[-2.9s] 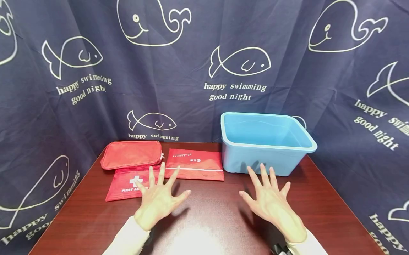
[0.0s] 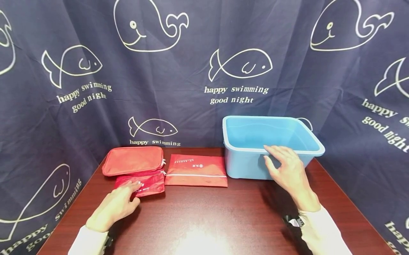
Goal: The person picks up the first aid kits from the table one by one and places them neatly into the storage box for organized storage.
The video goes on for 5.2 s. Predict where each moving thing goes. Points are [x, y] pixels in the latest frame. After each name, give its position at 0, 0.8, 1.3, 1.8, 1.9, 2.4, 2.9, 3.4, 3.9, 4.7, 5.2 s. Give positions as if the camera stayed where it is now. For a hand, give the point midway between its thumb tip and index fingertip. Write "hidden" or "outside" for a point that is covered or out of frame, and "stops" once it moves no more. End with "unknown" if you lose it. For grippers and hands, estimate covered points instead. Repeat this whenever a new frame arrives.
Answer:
red first aid pouch with white cross: [141, 184] [142, 180] [141, 178] [145, 168] [151, 162] [175, 146] [202, 133] [227, 119] [250, 113] [277, 113] [276, 116]
left hand: [143, 192] [141, 187] [136, 182] [139, 170] [145, 165] [167, 152] [195, 137] [219, 123] [242, 115] [268, 115] [270, 117]

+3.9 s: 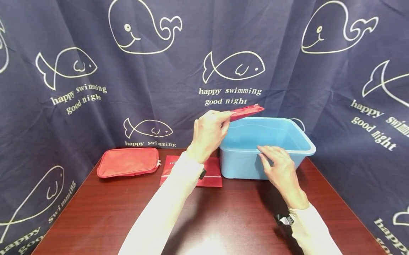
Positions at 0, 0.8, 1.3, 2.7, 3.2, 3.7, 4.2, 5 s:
red first aid pouch with white cross: [240, 113] [267, 114] [266, 117] [253, 134] hidden hidden hidden hidden
left hand: [234, 116] [260, 116] [262, 118] [249, 133] [245, 129] [231, 128] [214, 153] [200, 171]

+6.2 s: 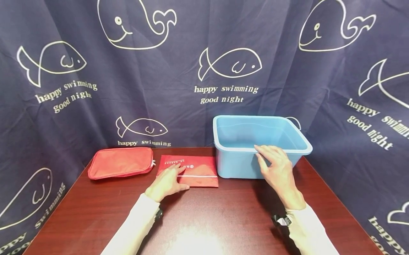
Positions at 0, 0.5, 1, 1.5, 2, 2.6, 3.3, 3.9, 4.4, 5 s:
flat red pouch with white stripe: [190, 171] [189, 171] [189, 170] [189, 168] [189, 164] [183, 159] [174, 151] [173, 144] [182, 139] [202, 127]
left hand: [190, 177] [192, 180] [189, 182] [185, 181] [184, 172] [177, 156] [164, 146] [160, 139] [166, 134] [186, 122]

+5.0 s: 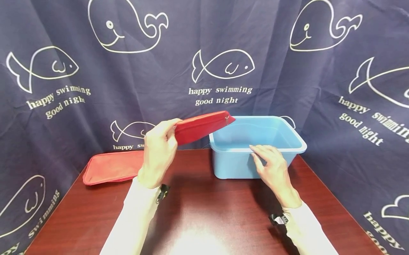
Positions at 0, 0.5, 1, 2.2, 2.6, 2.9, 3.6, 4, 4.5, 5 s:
flat red pouch with white stripe: [196, 128] [224, 114] [255, 108] [255, 108] [249, 114] [247, 116] [239, 147] stops
left hand: [181, 124] [208, 108] [238, 100] [244, 103] [241, 109] [240, 111] [236, 118] [221, 120] [198, 131] [168, 140]

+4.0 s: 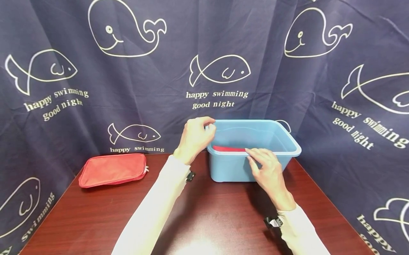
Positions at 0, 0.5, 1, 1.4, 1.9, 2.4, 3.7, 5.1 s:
left hand: [217, 124] [194, 134] [165, 143] [145, 149] [128, 157] [127, 167] [125, 173] [120, 175]

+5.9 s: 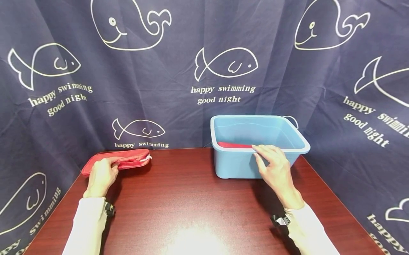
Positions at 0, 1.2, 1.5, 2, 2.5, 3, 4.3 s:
padded red zipper case: [116, 161] [118, 145] [129, 139] [146, 133] [153, 132] [159, 130] [171, 126]
left hand: [120, 164] [115, 140] [126, 133] [142, 128] [149, 127] [154, 126] [164, 122]

